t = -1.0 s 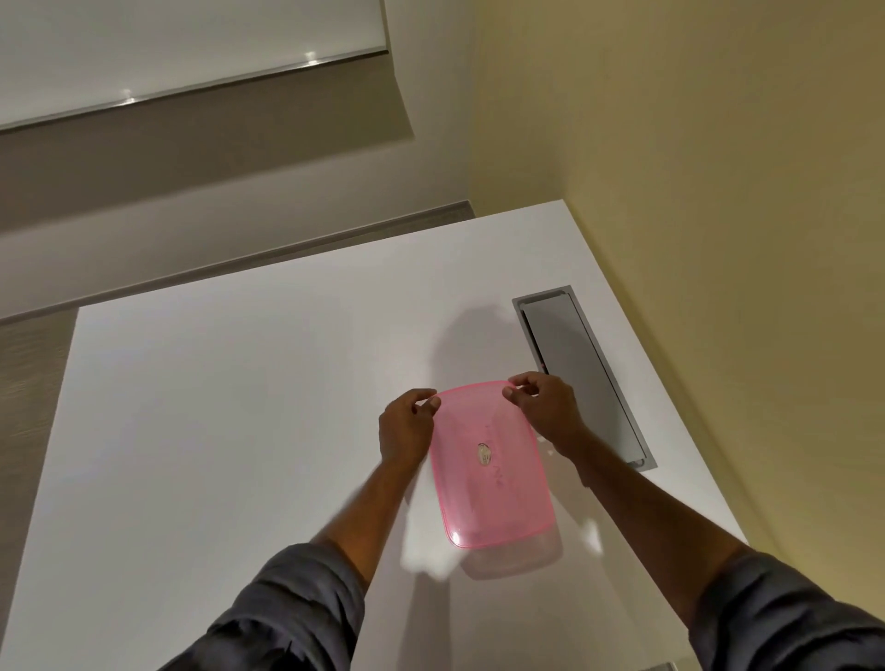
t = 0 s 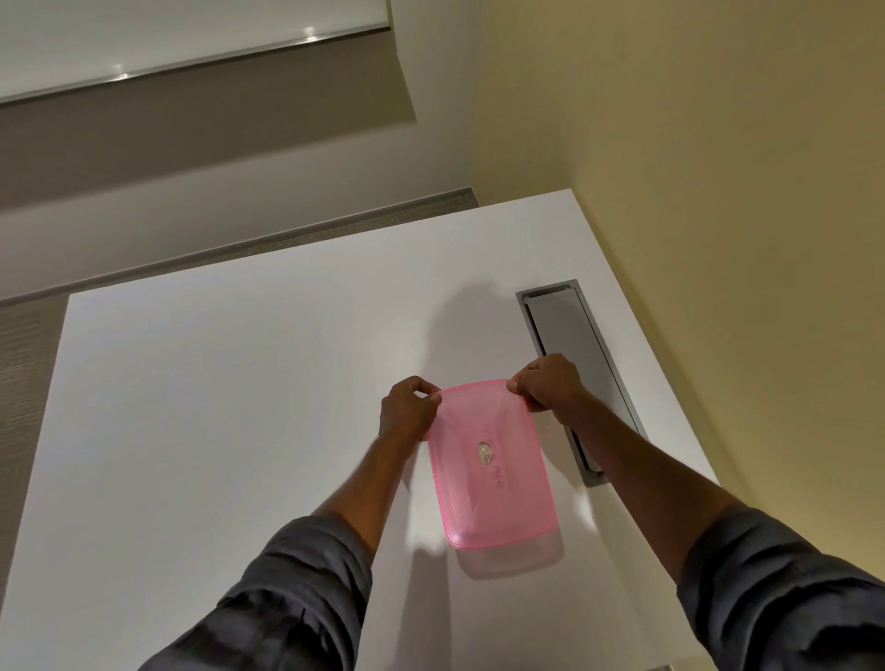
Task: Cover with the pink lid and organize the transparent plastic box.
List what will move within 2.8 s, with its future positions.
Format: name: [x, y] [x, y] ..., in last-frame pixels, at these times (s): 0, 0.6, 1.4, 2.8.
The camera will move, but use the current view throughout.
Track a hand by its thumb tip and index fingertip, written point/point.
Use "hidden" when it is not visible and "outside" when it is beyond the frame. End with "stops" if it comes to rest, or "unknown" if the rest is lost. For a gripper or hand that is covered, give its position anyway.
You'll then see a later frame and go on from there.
transparent plastic box with pink lid: [491, 463] [490, 464] [490, 467] [531, 426]
left hand: [434, 397]/[437, 397] [437, 453]/[430, 463] [451, 524]/[437, 526] [493, 480]/[481, 474]
right hand: [516, 392]/[520, 391] [520, 440]/[535, 442] [541, 506]/[556, 505] [586, 464]/[602, 469]

